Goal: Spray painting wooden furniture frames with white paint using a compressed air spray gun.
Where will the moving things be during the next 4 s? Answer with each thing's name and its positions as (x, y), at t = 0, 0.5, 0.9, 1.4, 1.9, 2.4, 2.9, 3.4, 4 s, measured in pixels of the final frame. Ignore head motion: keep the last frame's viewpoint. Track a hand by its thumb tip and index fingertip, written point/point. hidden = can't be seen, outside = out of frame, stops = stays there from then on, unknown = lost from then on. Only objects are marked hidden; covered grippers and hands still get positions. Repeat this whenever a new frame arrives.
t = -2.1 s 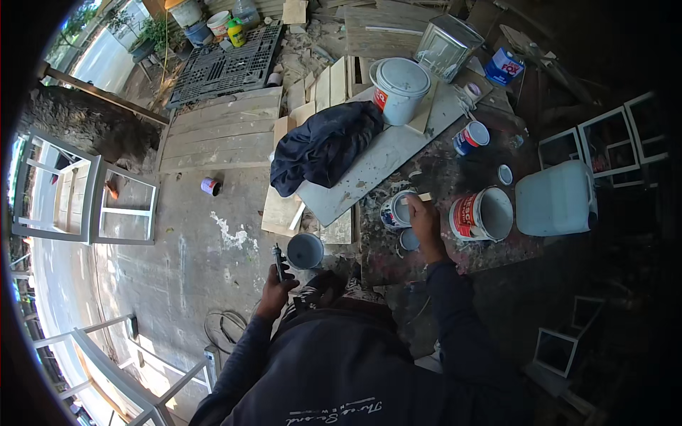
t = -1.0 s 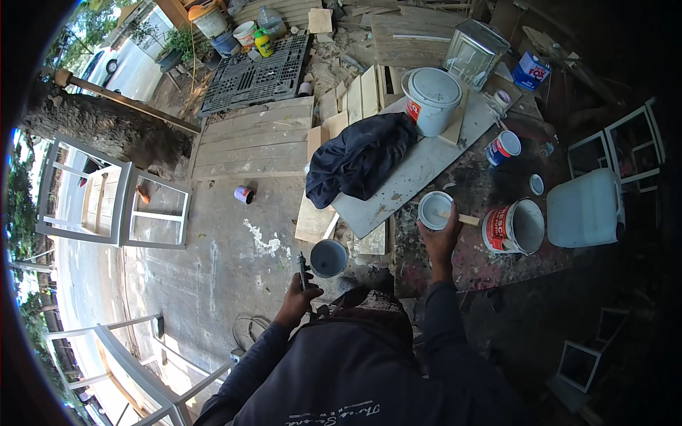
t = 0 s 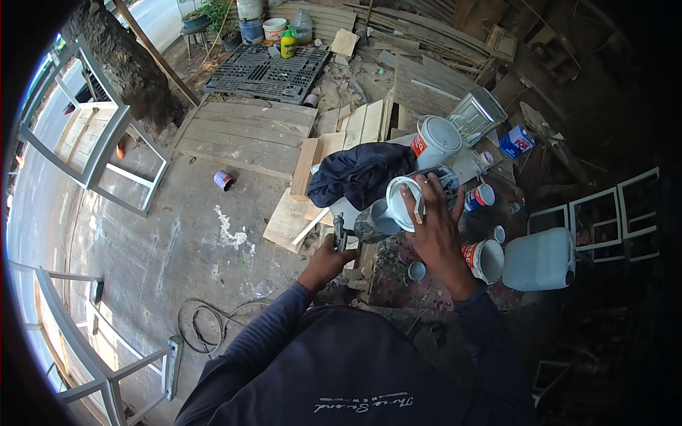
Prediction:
spray gun with paint cup: (360, 229) (362, 229) (367, 227) (373, 223) (368, 226) (298, 242) (256, 257) (234, 269) (195, 287)
blue and white paint can: (421, 197) (422, 192) (422, 191) (430, 191) (423, 217) (418, 235) (419, 234) (419, 234) hidden
wooden stirring stick: (416, 207) (406, 210) (400, 211) (395, 212) (455, 211) (443, 236) (443, 240) (443, 240) hidden
round spray cup lid: (417, 271) (417, 271) (417, 271) (417, 271) (417, 271) (417, 271) (413, 275) (249, 247) (159, 296)
air hose: (208, 323) (206, 324) (207, 324) (207, 320) (210, 315) (219, 313) (210, 314) (184, 329) (181, 356)
left hand: (356, 252)/(342, 243) (360, 251)/(347, 241) (364, 248)/(354, 239) (371, 246)/(360, 237) (358, 249)/(352, 239) (298, 267)/(295, 253) (263, 280)/(260, 267) (244, 295)/(238, 284) (216, 300)/(207, 290)
right hand: (411, 230)/(404, 189) (411, 218)/(394, 192) (411, 219)/(393, 191) (410, 220)/(395, 191) (412, 230)/(446, 199) (412, 247)/(437, 229) (410, 272)/(419, 256) (272, 263)/(272, 243) (182, 298)/(163, 293)

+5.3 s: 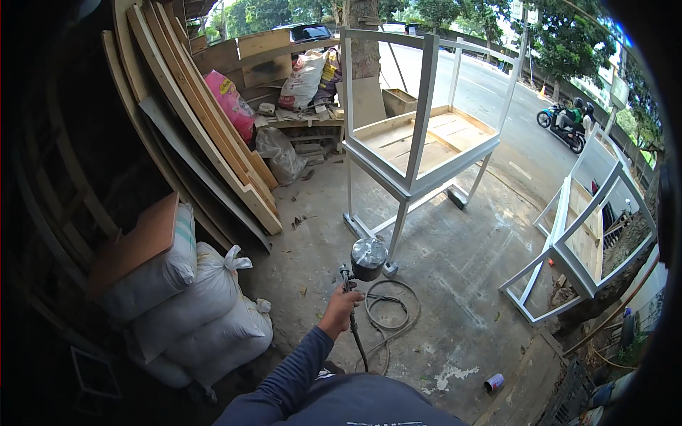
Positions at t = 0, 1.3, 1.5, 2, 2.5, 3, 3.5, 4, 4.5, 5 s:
spray gun with paint cup: (359, 272) (313, 153) (326, 153) (338, 126) (351, 102) (352, 85) (351, 127) (344, 43) (340, 33) (332, 80)
round spray cup lid: (369, 252) (318, 135) (333, 134) (345, 102) (356, 77) (361, 61) (357, 107) (353, 19) (346, 9) (336, 53)
air hose: (360, 346) (318, 201) (315, 196) (297, 163) (304, 145) (309, 133) (312, 177) (307, 105) (302, 100) (281, 127)
left hand: (364, 295)/(360, 284) (315, 163)/(316, 170) (322, 160)/(320, 171) (317, 130)/(322, 133) (296, 181)/(296, 185) (266, 232)/(263, 234) (271, 226)/(270, 228) (268, 226)/(266, 230) (277, 221)/(275, 224) (325, 94)/(329, 109)
right hand: (421, 407)/(421, 411) (306, 189)/(314, 166) (311, 180)/(318, 165) (320, 140)/(323, 146) (336, 109)/(340, 118) (337, 95)/(341, 102) (338, 134)/(343, 142) (333, 54)/(339, 66) (331, 44)/(337, 57) (318, 89)/(321, 102)

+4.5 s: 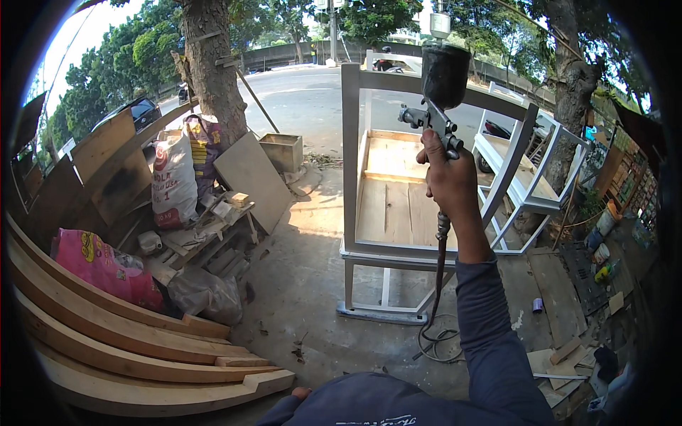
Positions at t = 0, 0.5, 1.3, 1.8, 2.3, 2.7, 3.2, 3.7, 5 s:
spray gun with paint cup: (439, 106) (458, 219) (563, 174) (558, 134) (591, 160) (544, 133) (449, 93) (441, 104) (502, 140)
round spray cup lid: (447, 50) (466, 165) (578, 131) (571, 91) (603, 115) (559, 82) (456, 33) (453, 43) (524, 81)
air hose: (438, 288) (468, 355) (530, 315) (529, 299) (543, 309) (497, 307) (437, 285) (431, 301) (451, 307)
left hand: (312, 390)/(309, 393) (407, 239)/(412, 258) (442, 241)/(445, 257) (345, 386)/(343, 382) (324, 393)/(322, 389) (312, 391)/(309, 388) (302, 404)/(300, 403) (300, 391)/(298, 390) (307, 380)/(303, 379)
right hand: (427, 134)/(424, 160) (463, 253)/(446, 266) (551, 195)/(542, 210) (557, 153)/(540, 173) (576, 173)/(571, 195) (532, 148)/(519, 175) (431, 123)/(428, 151) (424, 134)/(423, 156) (479, 167)/(474, 181)

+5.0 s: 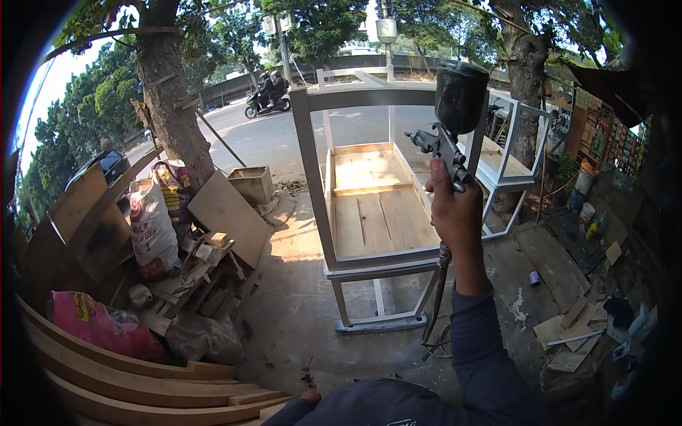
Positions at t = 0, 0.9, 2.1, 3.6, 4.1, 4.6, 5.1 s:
spray gun with paint cup: (452, 132) (573, 148) (544, 246) (478, 147) (437, 120) (411, 120) (380, 99)
round spray cup lid: (464, 69) (586, 109) (556, 207) (469, 132) (426, 107) (399, 109) (374, 86)
air hose: (436, 304) (541, 291) (511, 350) (482, 208) (462, 137) (441, 134) (417, 144)
left hand: (321, 403)/(317, 403) (362, 418)/(358, 417) (492, 375)/(486, 370) (456, 248)/(450, 255) (435, 128)/(431, 128) (400, 129)/(405, 136) (430, 182)/(429, 189)
right hand: (434, 164)/(432, 178) (559, 165)/(551, 182) (542, 270)/(533, 270) (488, 152)/(486, 157) (446, 123)/(443, 128) (420, 125)/(418, 127) (384, 105)/(386, 112)

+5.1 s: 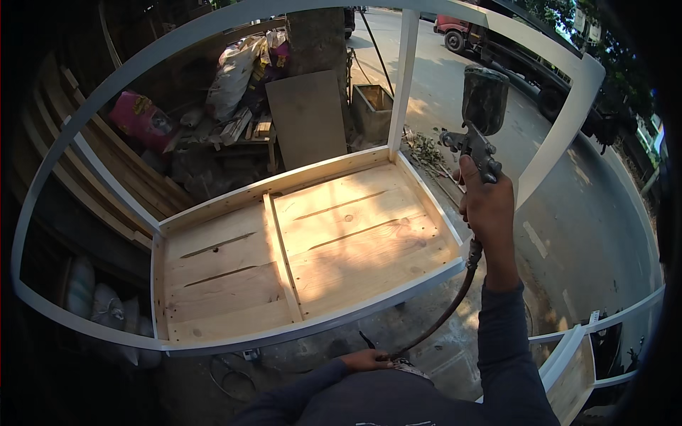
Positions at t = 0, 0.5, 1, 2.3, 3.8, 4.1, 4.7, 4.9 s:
spray gun with paint cup: (478, 130) (462, 79) (427, 160) (453, 130) (409, 129) (408, 65) outside (415, 10)
round spray cup lid: (487, 73) (474, 35) (431, 127) (466, 101) (415, 94) (407, 30) hidden hidden
air hose: (442, 319) (415, 284) (419, 322) (413, 292) (354, 267) (331, 231) (316, 181) (338, 196)
left hand: (388, 363)/(389, 361) (315, 397)/(314, 393) (255, 387)/(246, 395) (259, 390)/(247, 400) (208, 376)/(213, 394) (209, 372)/(222, 393) (260, 366)/(267, 382) (249, 370)/(256, 386)
right hand: (461, 157)/(459, 182) (440, 99)/(443, 107) (415, 174)/(420, 180) (438, 141)/(436, 158) (390, 141)/(401, 147) (390, 86)/(402, 92) outside (402, 20)/(419, 26)

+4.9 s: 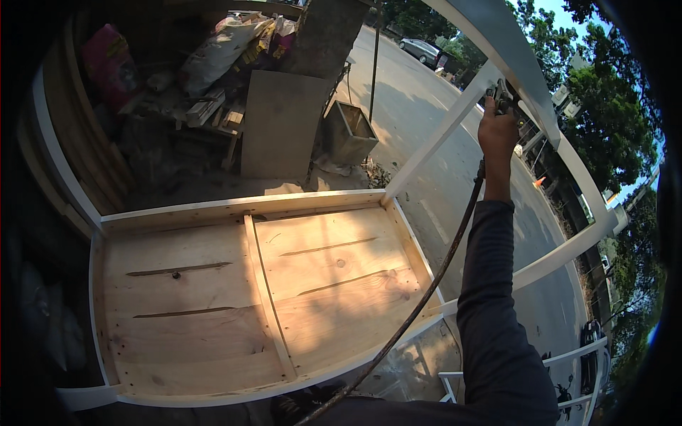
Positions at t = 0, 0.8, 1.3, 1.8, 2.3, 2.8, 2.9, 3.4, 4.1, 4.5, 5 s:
spray gun with paint cup: (503, 96) (443, 247) (485, 363) (515, 284) (491, 218) (491, 210) (491, 202) (465, 166) (459, 106) (487, 59) (411, 155)
round spray cup lid: hidden (453, 211) (482, 341) (520, 259) (490, 193) (488, 194) (489, 186) (462, 150) (466, 82) (439, 112) (409, 145)
air hose: (432, 290) (428, 395) (402, 409) (446, 348) (469, 287) (465, 261) (463, 250) (449, 236) (424, 189) (440, 157) (428, 195)
left hand: outside outside outside (349, 413)/(334, 417) (420, 326)/(405, 331) (433, 306)/(422, 316) (435, 305)/(425, 315) (431, 301)/(428, 313) (438, 262)/(435, 269) (430, 233)/(430, 240) (442, 238)/(445, 247)
right hand: (490, 99)/(495, 109) (432, 273)/(430, 276) (497, 381)/(493, 375) (519, 302)/(514, 306) (498, 232)/(493, 241) (499, 217)/(493, 225) (499, 210)/(492, 216) (473, 179)/(467, 182) (463, 121)/(451, 127) (487, 74)/(477, 78) (419, 160)/(411, 161)

